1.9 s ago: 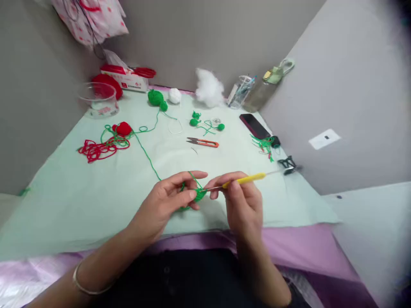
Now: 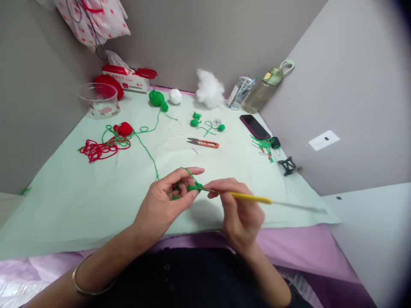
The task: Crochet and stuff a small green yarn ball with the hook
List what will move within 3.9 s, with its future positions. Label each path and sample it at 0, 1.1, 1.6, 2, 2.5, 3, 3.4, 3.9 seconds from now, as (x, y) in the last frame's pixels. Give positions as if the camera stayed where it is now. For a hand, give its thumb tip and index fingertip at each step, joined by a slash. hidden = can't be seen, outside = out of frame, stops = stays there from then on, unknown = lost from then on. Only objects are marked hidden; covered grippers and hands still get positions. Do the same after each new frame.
yellow-handled crochet hook: (252, 198) (254, 190) (220, 229) (244, 187) (250, 190) (253, 202) (255, 192) (244, 207)
small green crochet piece: (195, 187) (196, 188) (198, 198) (200, 190) (194, 190) stops
right hand: (221, 193)/(211, 188) (235, 185)/(224, 186) (206, 199)/(199, 192) (221, 183)/(214, 180) (226, 188)/(213, 188) (220, 196)/(210, 190) (230, 188)/(219, 185) (217, 193)/(211, 185)

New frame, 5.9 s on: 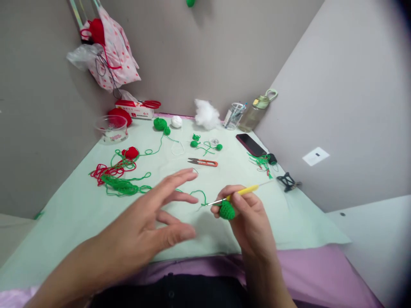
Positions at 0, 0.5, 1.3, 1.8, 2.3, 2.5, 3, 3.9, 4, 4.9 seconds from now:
yellow-handled crochet hook: (244, 191) (244, 199) (239, 196) (251, 209) (217, 253) (254, 212) (232, 239) (242, 198) (242, 197) (246, 216)
small green crochet piece: (227, 210) (220, 212) (203, 208) (198, 208) (200, 208) (198, 205) (204, 215) (204, 209) stops
left hand: (190, 220)/(194, 177) (209, 208)/(215, 202) (205, 210)/(205, 183) (201, 208)/(204, 184) (205, 207)/(202, 181) (201, 203)/(204, 184) (205, 203)/(207, 187) (205, 207)/(205, 184) (204, 207)/(205, 184) (209, 208)/(207, 184)
right hand: (234, 191)/(226, 195) (234, 198)/(224, 198) (229, 195)/(219, 197) (231, 205)/(218, 202) (207, 221)/(199, 213) (232, 208)/(219, 204) (215, 213)/(209, 205) (229, 197)/(219, 199) (231, 196)/(220, 200) (217, 209)/(208, 204)

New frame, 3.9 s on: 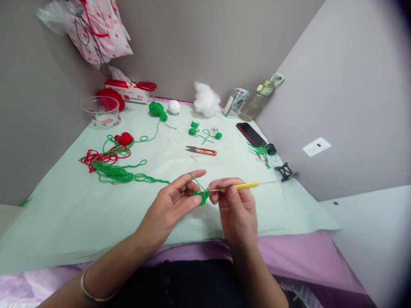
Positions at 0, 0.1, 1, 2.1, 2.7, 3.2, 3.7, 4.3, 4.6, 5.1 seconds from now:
yellow-handled crochet hook: (243, 187) (244, 185) (247, 204) (233, 222) (234, 212) (247, 193) (251, 203) (258, 203) (223, 230) (244, 196)
right hand: (230, 185)/(219, 187) (232, 184)/(220, 188) (216, 197)/(207, 191) (211, 202)/(201, 195) (212, 198)/(204, 192) (224, 188)/(216, 186) (226, 198)/(213, 193) (234, 196)/(223, 193) (211, 203)/(202, 195) (221, 193)/(213, 190)

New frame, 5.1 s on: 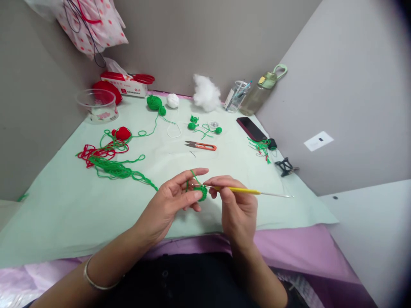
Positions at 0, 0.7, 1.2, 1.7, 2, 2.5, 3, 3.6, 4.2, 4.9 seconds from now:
yellow-handled crochet hook: (243, 190) (243, 180) (244, 180) (256, 195) (254, 197) (252, 193) (253, 200) (245, 183) (254, 195) (240, 191)
small green crochet piece: (202, 193) (202, 196) (202, 190) (199, 190) (197, 191) (198, 189) (196, 187) (199, 192) (201, 191) (204, 196)
left hand: (207, 191)/(209, 169) (209, 193)/(212, 171) (206, 191)/(206, 170) (203, 189)/(202, 166) (201, 192)/(200, 169) (202, 186)/(205, 169) (201, 183)/(206, 172) (202, 191)/(204, 174) (204, 187)/(208, 170) (206, 190)/(207, 170)
right hand: (221, 187)/(212, 184) (230, 180)/(221, 183) (233, 178)/(223, 181) (232, 193)/(219, 189) (230, 191)/(218, 187) (233, 190)/(220, 185) (223, 193)/(217, 185) (231, 184)/(220, 184) (234, 190)/(222, 187) (224, 186)/(215, 185)

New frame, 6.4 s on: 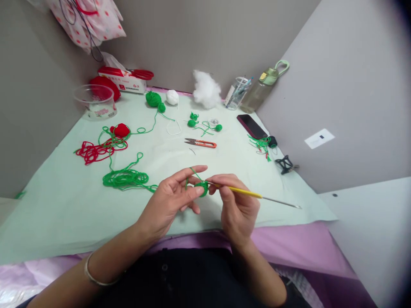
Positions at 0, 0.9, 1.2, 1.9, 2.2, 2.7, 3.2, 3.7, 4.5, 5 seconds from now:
yellow-handled crochet hook: (245, 192) (239, 175) (247, 182) (245, 188) (227, 215) (243, 180) (251, 196) (250, 187) (236, 176) (249, 154)
small green crochet piece: (202, 188) (203, 191) (200, 190) (204, 190) (200, 194) (203, 189) (196, 187) (202, 188) (205, 194) (239, 171)
loose bundle of green yarn: (126, 179) (126, 179) (126, 179) (126, 179) (126, 179) (126, 179) (126, 179) (126, 179) (126, 179) (147, 182)
left hand: (209, 186)/(208, 166) (206, 185)/(208, 171) (203, 186)/(205, 170) (205, 184)/(205, 164) (204, 182)/(207, 169) (206, 187)/(208, 170) (204, 187)/(205, 171) (204, 182)/(206, 165) (210, 192)/(211, 171) (174, 179)/(175, 174)
right hand: (220, 185)/(211, 182) (231, 173)/(222, 178) (230, 181)/(219, 181) (228, 185)/(218, 182) (213, 193)/(206, 185) (226, 179)/(217, 178) (225, 190)/(213, 184) (230, 184)/(219, 181) (227, 177)/(216, 181) (249, 150)/(238, 154)

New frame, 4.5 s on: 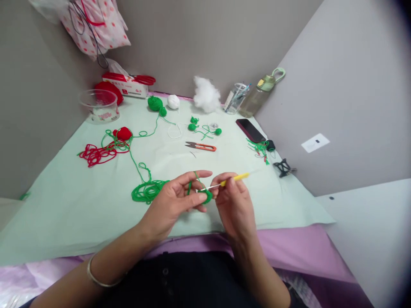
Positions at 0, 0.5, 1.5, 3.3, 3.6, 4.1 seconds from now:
yellow-handled crochet hook: (236, 179) (248, 158) (250, 129) (273, 125) (180, 141) (247, 149)
small green crochet piece: (206, 196) (239, 174) (254, 147) (264, 147) hidden hidden
loose bundle of green yarn: (148, 192) (151, 184) hidden (87, 131) (91, 135) (65, 128)
left hand: (211, 194)/(212, 173) (176, 181)/(177, 177) unknown
right hand: (227, 180)/(217, 183) (248, 154)/(238, 158) (242, 133)/(245, 144) (260, 130)/(255, 132) (176, 152)/(177, 149) (244, 157)/(247, 163)

